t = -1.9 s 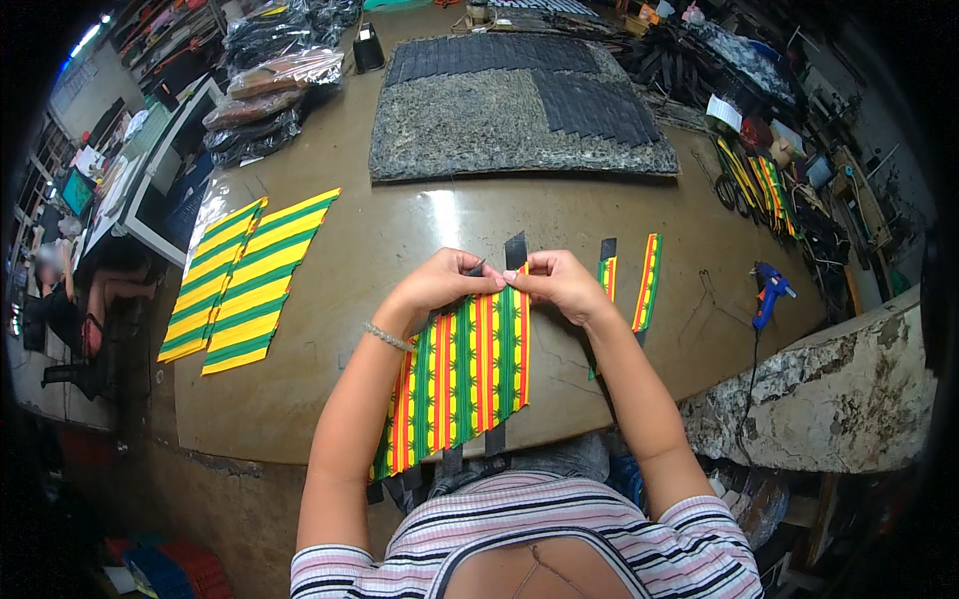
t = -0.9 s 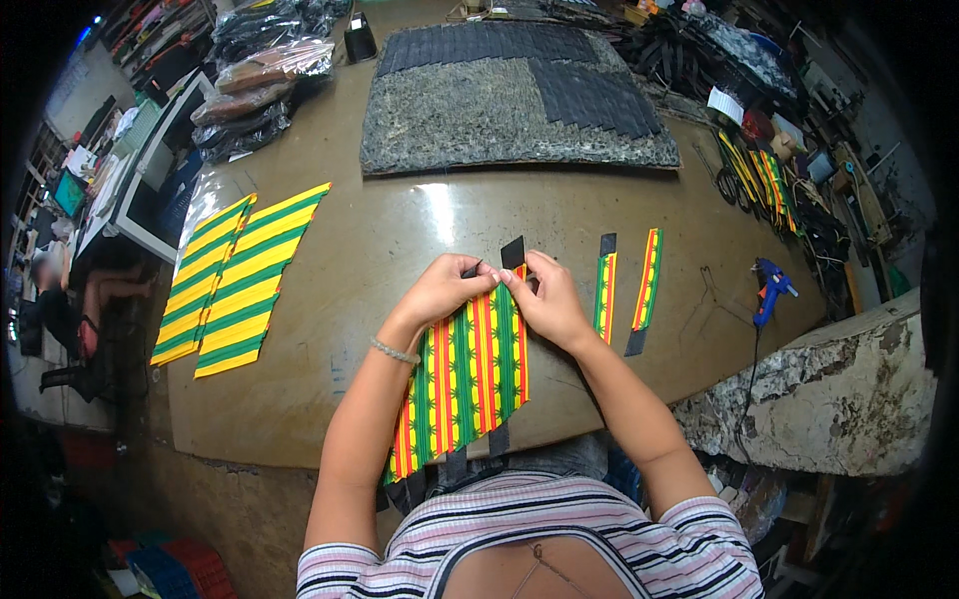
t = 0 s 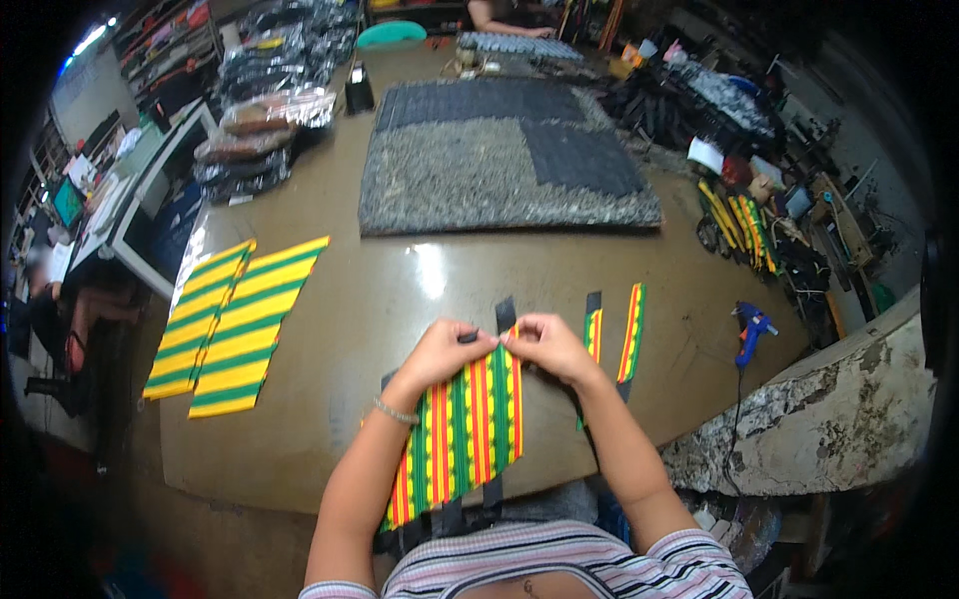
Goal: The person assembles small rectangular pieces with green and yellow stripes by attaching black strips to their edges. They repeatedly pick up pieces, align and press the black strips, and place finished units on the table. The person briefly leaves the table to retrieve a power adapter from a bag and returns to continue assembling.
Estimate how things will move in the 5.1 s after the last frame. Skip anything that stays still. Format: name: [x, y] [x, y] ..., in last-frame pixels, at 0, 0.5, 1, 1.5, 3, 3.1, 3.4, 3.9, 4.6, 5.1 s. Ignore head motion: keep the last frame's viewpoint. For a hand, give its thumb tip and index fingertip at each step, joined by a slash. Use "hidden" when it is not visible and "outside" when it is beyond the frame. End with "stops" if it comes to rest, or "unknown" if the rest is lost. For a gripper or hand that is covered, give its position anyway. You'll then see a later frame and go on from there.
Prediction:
red, yellow and green patterned panel with black tabs: [456, 430] [460, 431] [456, 432] [455, 437] [421, 407] [421, 405] [423, 407] stops
narrow patterned strip with black tab: [512, 395] [515, 399] [512, 397] [514, 398] [499, 448] [488, 420] [482, 474] [498, 520] [516, 412] [634, 377]
left hand: [494, 343]/[487, 351] [493, 346]/[489, 352] [491, 343]/[487, 348] [490, 345]/[486, 346] [480, 446]/[485, 406] [480, 447]/[485, 407] [484, 448]/[490, 409] [493, 449]/[496, 405] [485, 448]/[486, 397] [487, 442]/[488, 400]
right hand: [500, 341]/[502, 344] [497, 346]/[495, 342] [499, 347]/[500, 341] [486, 363]/[488, 350] [491, 464]/[486, 445] [492, 457]/[489, 440] [500, 471]/[488, 456] [505, 479]/[486, 464] [553, 460]/[555, 445] [643, 318]/[637, 309]

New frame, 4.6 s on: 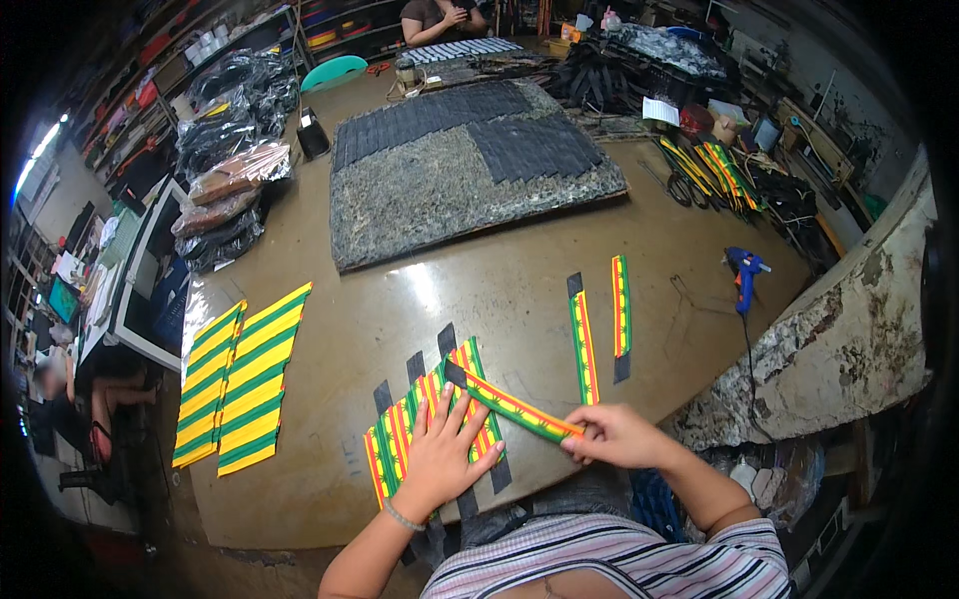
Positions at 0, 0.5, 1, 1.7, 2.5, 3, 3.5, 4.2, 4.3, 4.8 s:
red, yellow and green patterned panel with black tabs: [432, 427] [433, 426] [429, 440] [449, 448] [452, 436] [431, 434] [427, 426] [430, 424] [430, 424] [436, 446]
narrow patterned strip with black tab: [514, 409] [621, 348] [596, 340] stops
narrow patterned strip with black tab: hidden hidden [481, 405] [503, 417] [493, 400] [462, 402] [472, 504] [605, 293] [610, 318] [610, 318]
left hand: [498, 450]/[488, 401] [497, 444]/[489, 403] [447, 388]/[420, 351] [478, 363]/[467, 360] [475, 356]/[462, 355] [456, 343]/[441, 320] [484, 433]/[482, 394] [497, 435]/[478, 386] [490, 431]/[469, 379] [456, 381]/[420, 330]
right hand: [563, 448]/[563, 434] [623, 288]/[616, 281] [466, 372]/[465, 338] [485, 357]/[485, 356] [475, 364]/[477, 353] [483, 434]/[480, 415] [496, 489]/[484, 480] [561, 335]/[574, 307] [493, 341]/[504, 315] [467, 350]/[467, 335]

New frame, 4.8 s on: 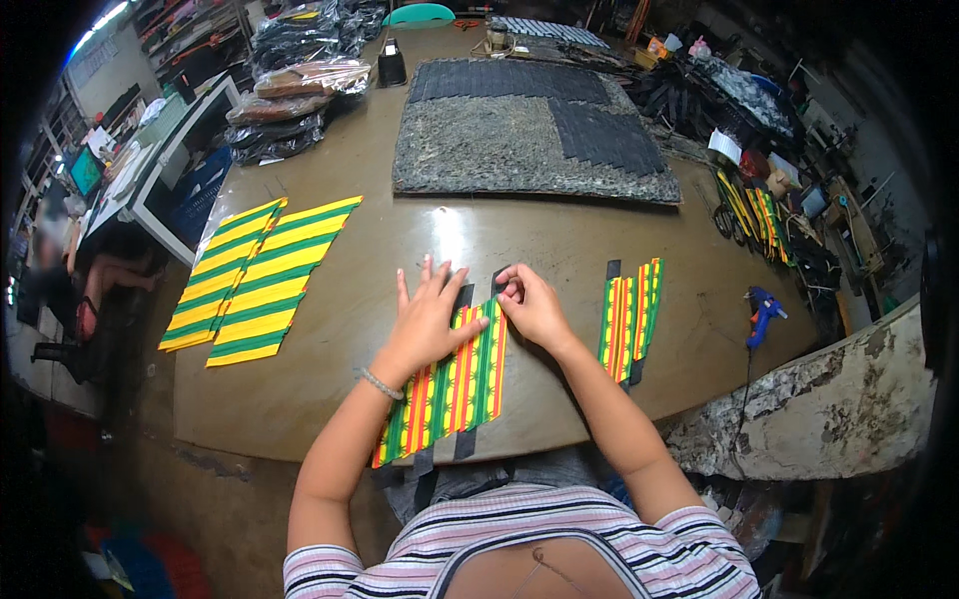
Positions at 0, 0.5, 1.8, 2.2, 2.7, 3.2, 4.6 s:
red, yellow and green patterned panel with black tabs: [445, 385] [453, 375] [462, 369] stops
left hand: [482, 326]/[460, 269] [483, 345]/[445, 286] [502, 292]/[501, 294] [504, 303]/[498, 302] [507, 293]/[505, 300] [510, 283]/[506, 290] [507, 302]/[504, 302]
right hand: [499, 301]/[502, 287] [501, 309]/[514, 303] [512, 281]/[511, 280] [509, 292]/[514, 301] [513, 288]/[518, 296] [515, 280]/[517, 280] [511, 289]/[527, 302]

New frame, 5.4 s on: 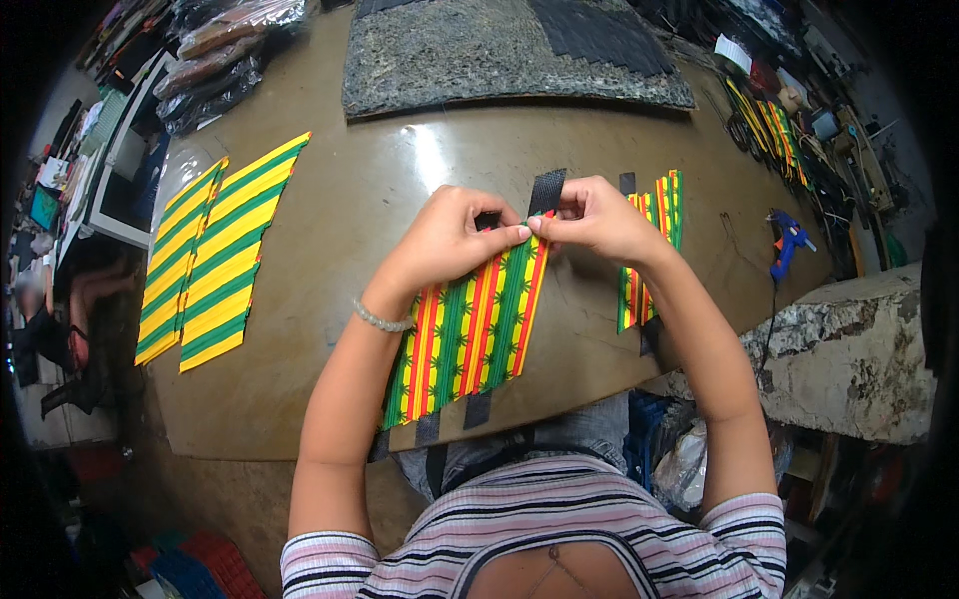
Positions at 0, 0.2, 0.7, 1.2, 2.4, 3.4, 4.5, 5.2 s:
red, yellow and green patterned panel with black tabs: [468, 322] [470, 320] [477, 328] [470, 325] [467, 330] [508, 283] [501, 302] [499, 309]
narrow patterned strip with black tab: hidden hidden hidden hidden hidden [440, 269] [433, 290] [436, 291]
left hand: [522, 232]/[507, 236] [527, 229]/[515, 231] [530, 240]/[519, 236] [521, 227]/[510, 224] [509, 225]/[503, 231] [397, 338]/[400, 331] [486, 237]/[480, 237] [475, 242]/[470, 243]
right hand: [530, 225]/[529, 228] [537, 224]/[536, 225] [538, 226]/[541, 232] [532, 230]/[531, 227] [523, 227]/[529, 225] [541, 227]/[527, 222] [497, 241]/[499, 235] [484, 244]/[483, 243]

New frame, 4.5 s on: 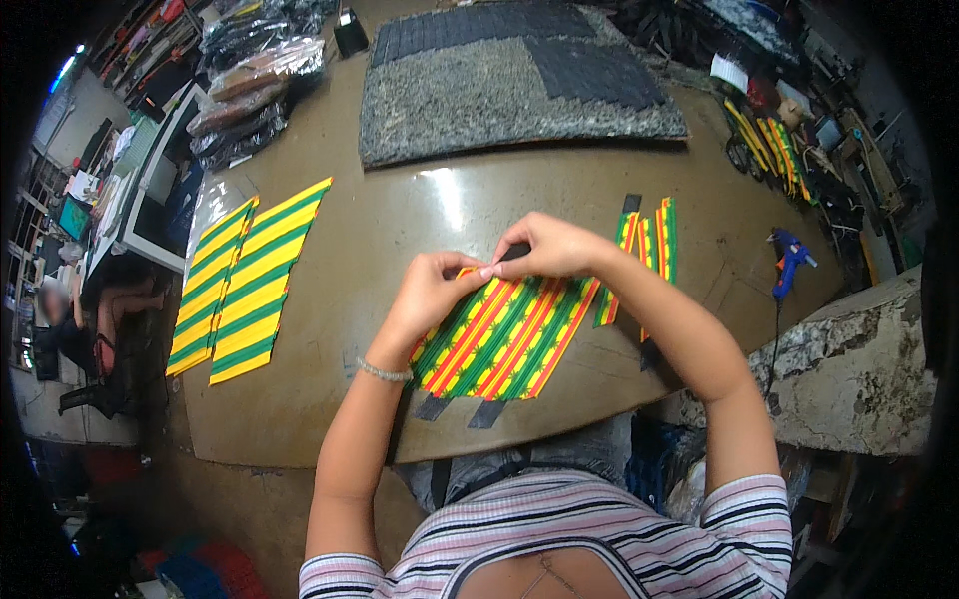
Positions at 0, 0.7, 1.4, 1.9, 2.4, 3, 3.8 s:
red, yellow and green patterned panel with black tabs: [502, 332] [502, 340] [463, 352] [475, 343] [473, 343] [486, 332] [476, 337]
narrow patterned strip with black tab: [441, 322] [446, 322] [397, 352] [427, 324] [422, 359] [406, 395] [609, 293]
left hand: [488, 274]/[484, 274] [479, 279]/[476, 279] [396, 326]/[392, 276] [417, 365]/[405, 357] [393, 407]/[384, 391] [385, 415]/[373, 407] [510, 394]/[501, 367]
right hand: [496, 278]/[500, 272] [487, 280]/[489, 279] [467, 286]/[462, 256] [439, 361]/[425, 335] [435, 365]/[416, 329] [415, 424]/[397, 384] [614, 291]/[598, 293]

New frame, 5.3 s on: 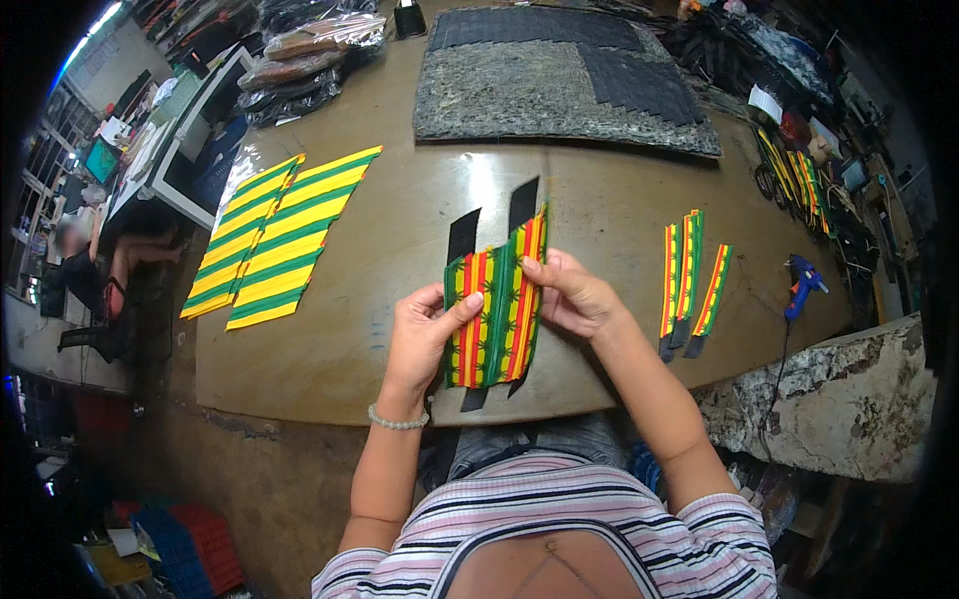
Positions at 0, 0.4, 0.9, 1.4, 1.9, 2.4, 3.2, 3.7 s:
red, yellow and green patterned panel with black tabs: [494, 311] [535, 326] [516, 344] [520, 346] [524, 346] [528, 350] [545, 295] [544, 305]
narrow patterned strip with black tab: hidden [480, 343] [469, 351] [478, 339] [484, 334] [498, 325] [521, 309] [510, 288]
left hand: [477, 293]/[478, 282] [497, 289]/[499, 289] [498, 292]/[498, 286] [500, 287]/[493, 284] [505, 291]/[497, 285] [508, 299]/[514, 285] [504, 343]/[492, 306] [465, 341]/[455, 332]
right hand: [535, 260]/[508, 252] [566, 259]/[566, 242] [514, 286]/[515, 282] [512, 286]/[513, 283] [512, 286]/[513, 283] [520, 288]/[518, 288] [500, 336]/[488, 301] [487, 373]/[482, 330]

